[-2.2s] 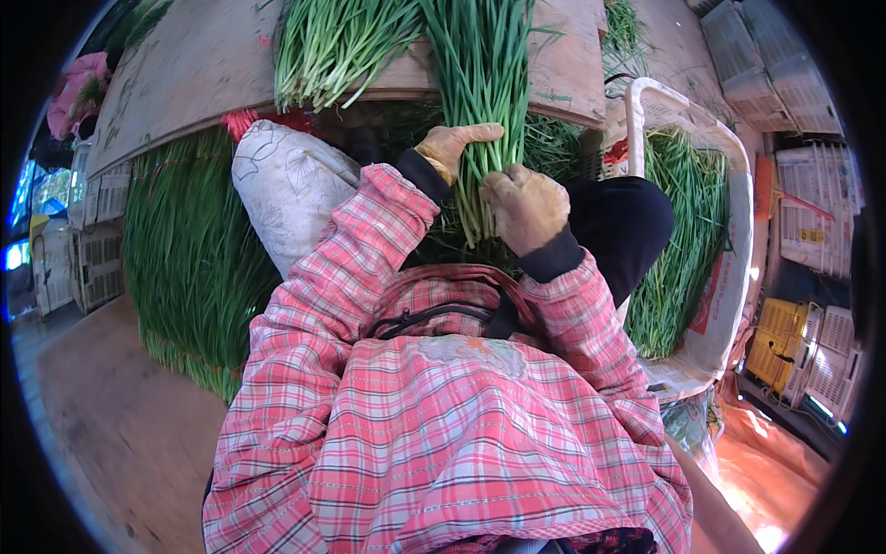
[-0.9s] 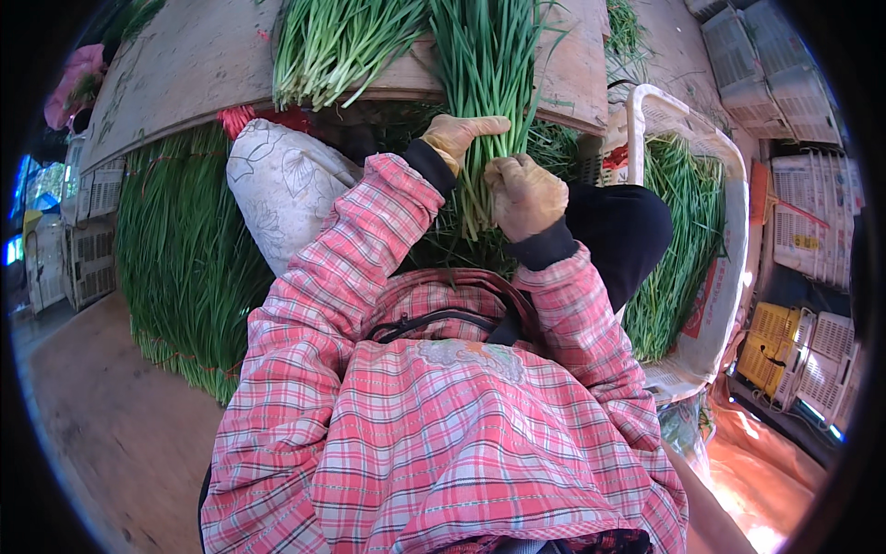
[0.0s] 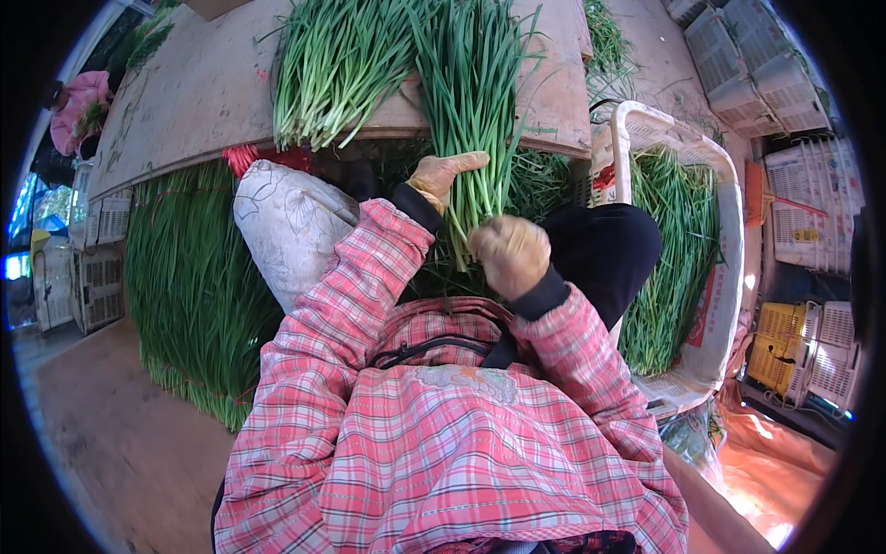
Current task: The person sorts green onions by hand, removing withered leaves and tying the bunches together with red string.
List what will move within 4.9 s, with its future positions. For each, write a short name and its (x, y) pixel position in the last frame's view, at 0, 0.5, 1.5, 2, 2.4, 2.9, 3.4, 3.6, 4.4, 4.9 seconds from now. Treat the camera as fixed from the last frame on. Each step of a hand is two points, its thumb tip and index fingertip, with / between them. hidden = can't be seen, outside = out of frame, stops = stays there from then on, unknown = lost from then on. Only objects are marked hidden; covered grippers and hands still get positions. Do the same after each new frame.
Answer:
bunch of green onions: (471, 111) (479, 111) (492, 130) (479, 126) (476, 139) (472, 123) (515, 84) outside (370, 38) hidden
pile of cleaned green onions: (336, 62) (336, 62) (336, 62) (336, 62) (336, 62) (336, 62) (336, 62) (336, 62) (336, 62) (343, 19)
left hand: (483, 157)/(487, 156) (492, 151)/(494, 154) (444, 186)/(454, 173) (467, 212)/(481, 214) (433, 187)/(467, 192) (483, 243)/(479, 223) (454, 186)/(419, 95) (365, 106)/(332, 52) (357, 104)/(308, 56) (339, 91)/(286, 76)
right hand: (481, 249)/(478, 244) (471, 214)/(481, 191) (504, 205)/(489, 199) (468, 223)/(469, 213) (494, 224)/(482, 224) (473, 248)/(472, 212) (459, 128)/(456, 111) (354, 53)/(364, 59) (359, 85)/(370, 80) (348, 98)/(357, 71)

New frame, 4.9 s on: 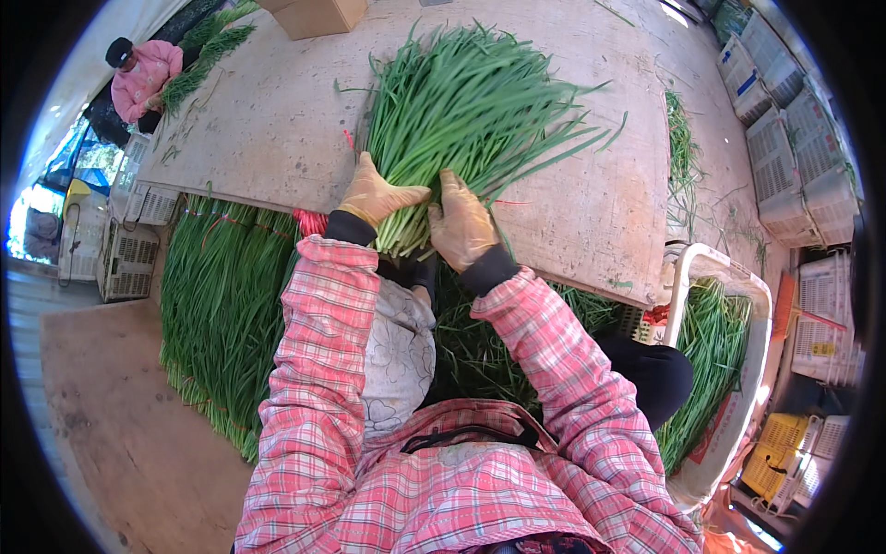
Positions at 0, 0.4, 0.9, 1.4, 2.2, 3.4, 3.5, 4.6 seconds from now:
left hand: (433, 196)/(374, 150) (437, 207)/(378, 150) (433, 211)/(378, 148) (436, 205)/(377, 147) (437, 208)/(377, 150) (397, 164)/(405, 160) (391, 165)/(395, 160) (439, 352)/(435, 352)
right hand: (440, 205)/(453, 174) (484, 197)/(481, 181) (454, 218)/(451, 190) (510, 230)/(510, 225) (514, 230)/(515, 226) (461, 165)/(459, 169) (464, 167)/(461, 170) (506, 196)/(500, 195)

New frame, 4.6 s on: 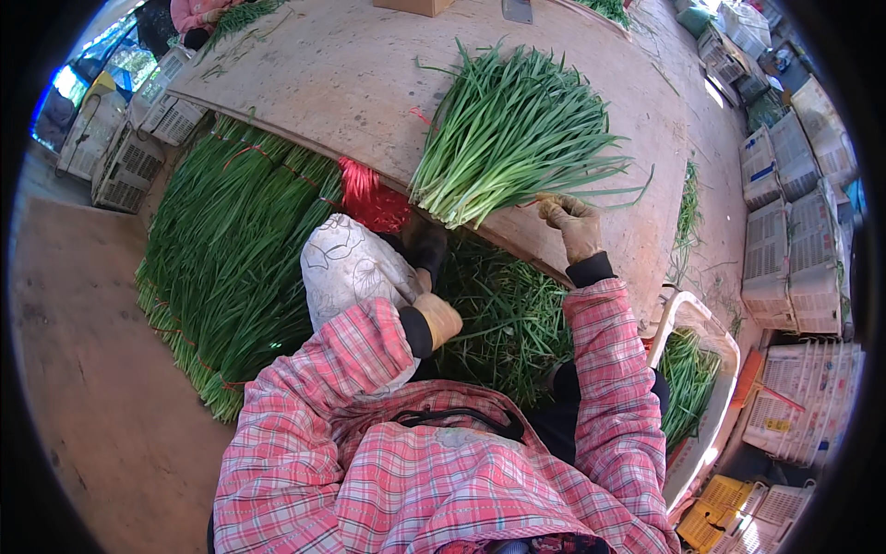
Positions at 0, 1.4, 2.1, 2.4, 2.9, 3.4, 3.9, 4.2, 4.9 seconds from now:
single green onion stalk: hidden (478, 193) (471, 242) (563, 326) (578, 376) hidden hidden hidden hidden
left hand: (442, 332)/(439, 330) (469, 182)/(464, 180) (463, 181)/(458, 182) (459, 181)/(451, 179) (451, 132)/(450, 133) (624, 503)/(629, 492) (594, 393)/(610, 389) (481, 343)/(482, 344) (469, 337)/(471, 336)
right hand: (547, 203)/(541, 202) (465, 211)/(476, 206) (471, 307)/(464, 302) (615, 478)/(616, 474) (616, 466)/(616, 464) (596, 376)/(599, 366) (623, 455)/(624, 454) (612, 463)/(612, 464) (679, 353)/(691, 357)

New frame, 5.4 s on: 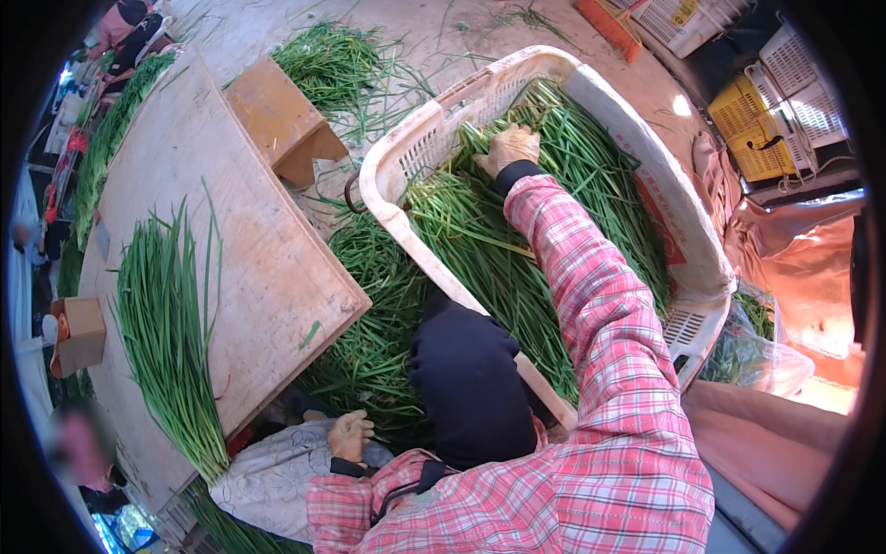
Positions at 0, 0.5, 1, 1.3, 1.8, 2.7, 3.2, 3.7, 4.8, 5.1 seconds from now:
large clump of unsorted green onions: (598, 155) (586, 149) (576, 147) (558, 190) (532, 221) (601, 234) (601, 234) (601, 234) hidden hidden
bunch of green onions: hidden hidden hidden hidden hidden hidden (499, 212) (514, 219) (692, 338) (711, 359)
left hand: (358, 419)/(362, 413) (355, 422)/(360, 417) (358, 416)/(361, 412) (357, 413)/(359, 409) (358, 410)/(363, 407) (357, 403)/(363, 399) (391, 288)/(397, 267) (465, 222)/(466, 194) (456, 220)/(458, 198) (402, 248)/(392, 214)
right hand: (478, 159)/(501, 147) (561, 164)/(595, 138) (581, 188)/(600, 175) (546, 245)/(571, 219) (499, 296)/(508, 278) (466, 215)/(499, 147) (475, 230)/(489, 191) (477, 248)/(497, 192) (777, 349)/(793, 331) (817, 377)/(835, 372)

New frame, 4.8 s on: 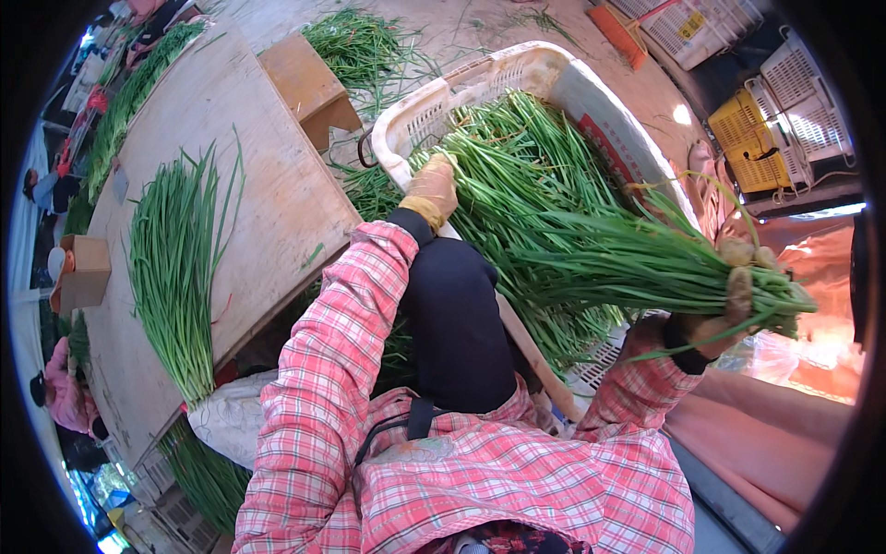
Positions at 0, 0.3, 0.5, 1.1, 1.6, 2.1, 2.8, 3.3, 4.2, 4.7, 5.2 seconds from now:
bunch of green onions: (651, 270) (659, 262) (625, 318) (299, 367) (230, 364) (237, 377) (241, 377) (96, 200) (164, 428) (215, 453) (245, 457)
left hand: (449, 181)/(452, 163) (399, 188)/(393, 162) (346, 307)/(426, 267) (293, 358)/(322, 317) (242, 397)/(261, 360) (230, 412)/(248, 379) (248, 402)/(254, 356) (188, 278)/(157, 231) (155, 418)/(156, 400) (187, 455)/(192, 437) (196, 478)/(185, 453)
right hand: (738, 280)/(754, 267) (776, 279)/(798, 281) (603, 302)/(652, 299) (347, 464)/(308, 472) (255, 412)/(241, 355) (369, 306)/(370, 296) (347, 334)/(342, 278) (165, 291)/(140, 228) (256, 419)/(237, 398) (290, 427)/(288, 420) (336, 398)/(320, 362)

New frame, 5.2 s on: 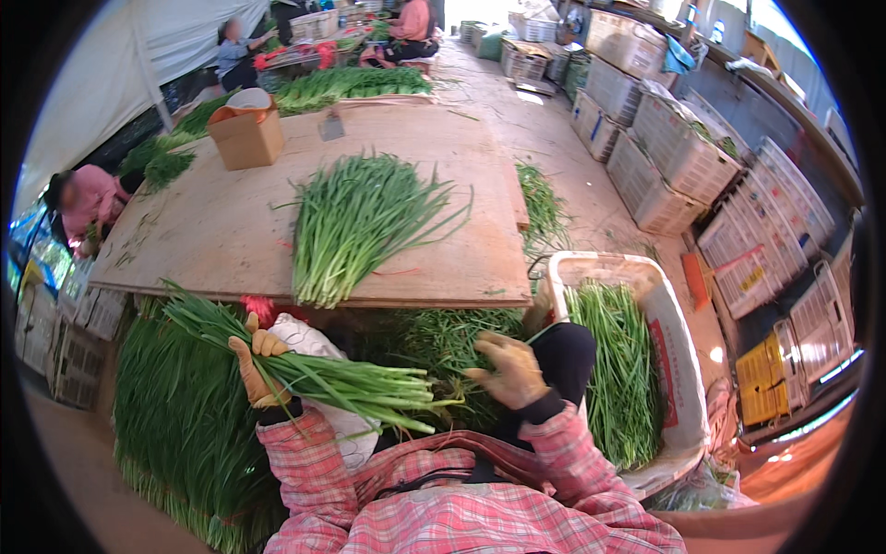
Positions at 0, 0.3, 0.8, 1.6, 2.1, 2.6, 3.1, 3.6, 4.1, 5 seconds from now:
bunch of green onions: (312, 371) (296, 360) (307, 363) (313, 368) (313, 367) (313, 358) (318, 356) (312, 351) (315, 346) (318, 339)
left hand: (238, 338)/(257, 314) (261, 328)/(267, 314) (235, 329)/(243, 325) (239, 320)/(242, 332) (238, 318)/(246, 312) (246, 312)/(257, 308) (233, 319)/(241, 313) (238, 311)/(248, 309) (247, 305)/(259, 300) (249, 299)/(260, 292)
right hand: (467, 377)/(479, 345) (385, 419)/(386, 367) (459, 383)/(455, 366) (428, 397)/(429, 402) (405, 382)/(401, 378) (404, 377)/(404, 360) (477, 374)/(478, 355) (443, 365)/(440, 351) (462, 385)/(466, 380) (472, 373)/(477, 362)

